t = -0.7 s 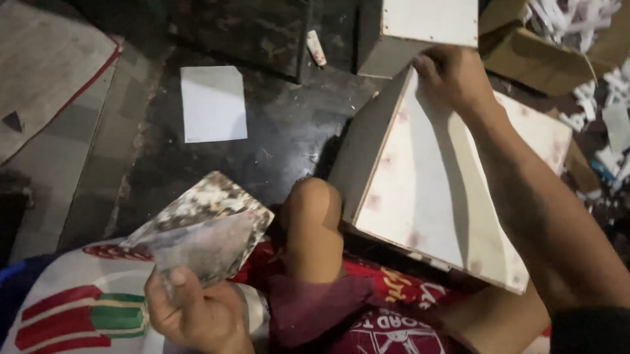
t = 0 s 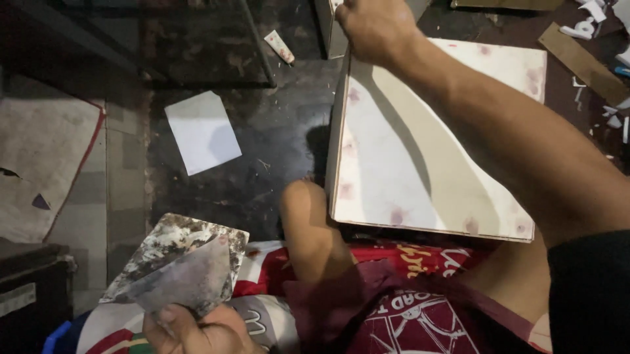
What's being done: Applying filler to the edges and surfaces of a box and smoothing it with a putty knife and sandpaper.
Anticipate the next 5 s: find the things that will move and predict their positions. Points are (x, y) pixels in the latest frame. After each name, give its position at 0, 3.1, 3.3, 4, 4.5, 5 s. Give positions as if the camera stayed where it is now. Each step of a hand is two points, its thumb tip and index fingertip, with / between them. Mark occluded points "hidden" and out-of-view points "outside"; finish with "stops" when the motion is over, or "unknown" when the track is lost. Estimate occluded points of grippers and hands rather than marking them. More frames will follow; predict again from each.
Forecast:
white wooden box with pink filler patches: (438, 140) (414, 133) stops
thin gray putty scraper blade: (185, 278) hidden hidden (562, 268) (392, 277) (402, 271)
stained square filler mixing plate: (179, 258) hidden hidden (566, 257) (401, 268) (405, 260)
left hand: (162, 310)/(164, 287) (308, 206)/(300, 189) (304, 207)/(300, 193) (277, 230)/(262, 200) (393, 291)/(386, 289) (397, 276)/(392, 267)

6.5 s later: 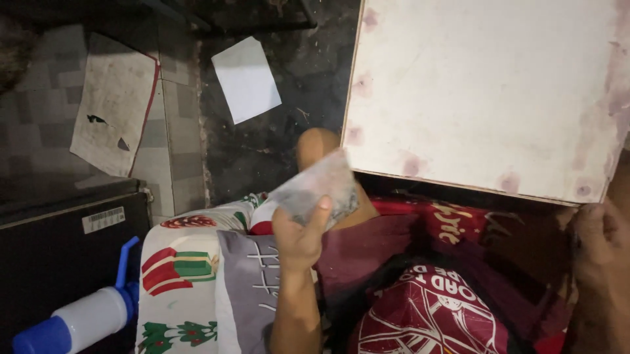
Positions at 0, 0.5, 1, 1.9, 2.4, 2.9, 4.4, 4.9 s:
white wooden box with pink filler patches: (487, 90) (481, 95) (501, 83) stops
thin gray putty scraper blade: (317, 192) (342, 194) (347, 204) (370, 226) (402, 222) (361, 225) (350, 183) (343, 184)
stained square filler mixing plate: hidden hidden hidden (428, 306) (451, 317) (414, 303) (385, 252) (380, 255)
left hand: (320, 204)/(321, 197) (336, 201)/(340, 189) (345, 217)/(330, 184) (362, 234)/(362, 226) (399, 244)/(392, 212) (358, 238)/(354, 217) (349, 181)/(354, 158) (350, 180)/(351, 157)
right hand: (593, 202)/(565, 208) (590, 204)/(570, 186) (586, 241)/(581, 212) (396, 242)/(399, 259) (432, 239)/(424, 253) (391, 236)/(378, 242) (372, 179)/(377, 217) (367, 184)/(375, 221)

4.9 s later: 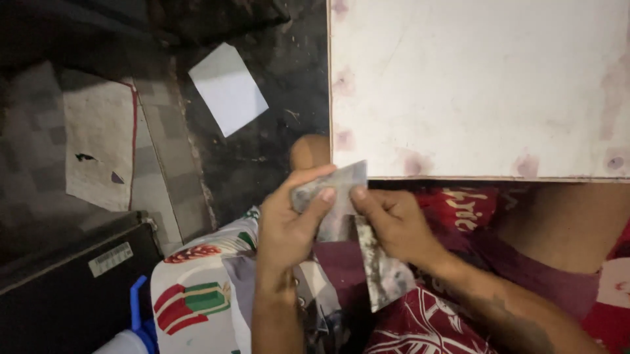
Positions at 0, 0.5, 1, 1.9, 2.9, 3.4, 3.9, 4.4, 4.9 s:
thin gray putty scraper blade: (333, 199) (355, 202) (342, 197) (426, 249) (322, 213) (383, 184) (399, 189) (378, 187) (252, 196)
stained square filler mixing plate: (384, 267) (403, 273) (390, 265) (457, 298) (413, 225) (449, 264) (448, 227) (441, 224) (436, 226)
left hand: (338, 195)/(337, 170) (354, 195)/(353, 173) (342, 196)/(340, 172) (432, 280)/(437, 216) (305, 229)/(309, 215) (369, 192)/(382, 183) (377, 197)/(391, 192) (344, 185)/(366, 187) (230, 212)/(252, 204)
right hand: (360, 192)/(374, 231) (377, 194)/(393, 232) (368, 194)/(380, 227) (450, 239)/(448, 250) (416, 186)/(413, 171) (433, 194)/(427, 199) (435, 183)/(426, 187) (430, 187)/(427, 193) (427, 189)/(429, 186)

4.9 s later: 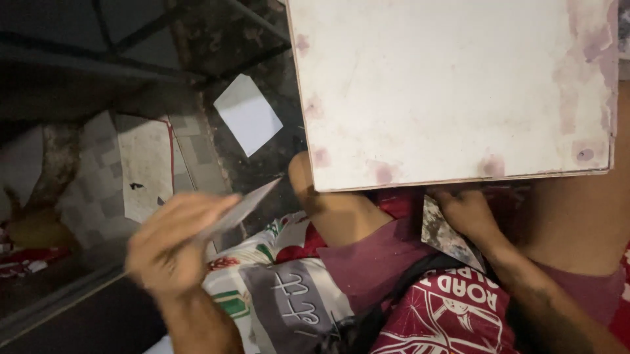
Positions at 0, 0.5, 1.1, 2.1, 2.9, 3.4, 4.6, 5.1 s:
thin gray putty scraper blade: (236, 213) (329, 214) (355, 212) (485, 205) (355, 228) (370, 230) (389, 196) (458, 185)
stained square filler mixing plate: (448, 234) (441, 232) (440, 232) (438, 242) (438, 239) (477, 285) (500, 261) (506, 279)
left hand: (218, 228)/(233, 221) (295, 216)/(319, 220) (314, 223)/(344, 219) (417, 227)/(433, 214) (337, 245)/(339, 238) (356, 234)/(351, 213) (363, 206)/(367, 200) (444, 193)/(451, 185)
right hand: (435, 196)/(439, 192) (433, 202)/(431, 193) (430, 205)/(426, 192) (426, 193)/(423, 199) (421, 197)/(421, 206) (425, 229)/(409, 222) (476, 200)/(467, 213) (476, 225)/(465, 226)

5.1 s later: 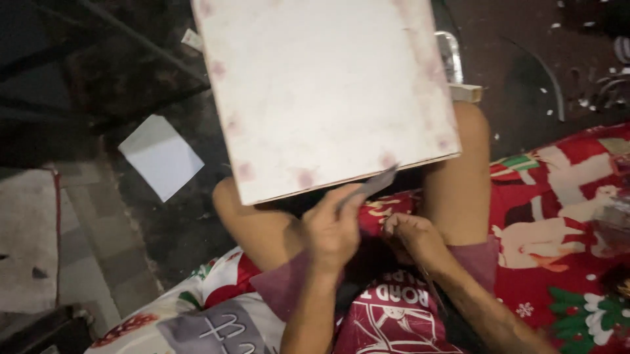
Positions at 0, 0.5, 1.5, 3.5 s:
white wooden box with pink filler patches: (330, 87) (330, 87) (330, 87) (311, 77)
thin gray putty scraper blade: (369, 189) (324, 226) (304, 274) hidden
stained square filler mixing plate: (423, 270) (412, 281) (363, 256) hidden
left hand: (360, 197)/(363, 190) (316, 241)/(316, 230) (320, 291)/(302, 278) unknown
right hand: (394, 229)/(386, 232) (388, 229)/(377, 218) (353, 222)/(338, 227) (238, 226)/(253, 201)

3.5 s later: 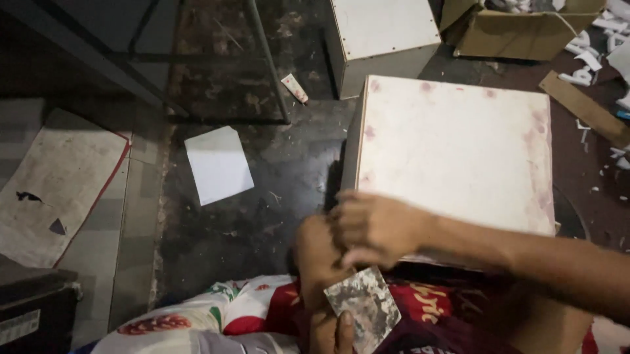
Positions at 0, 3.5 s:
white wooden box with pink filler patches: (453, 169) (427, 169)
right hand: (346, 270)/(351, 248) (538, 202)/(534, 188)

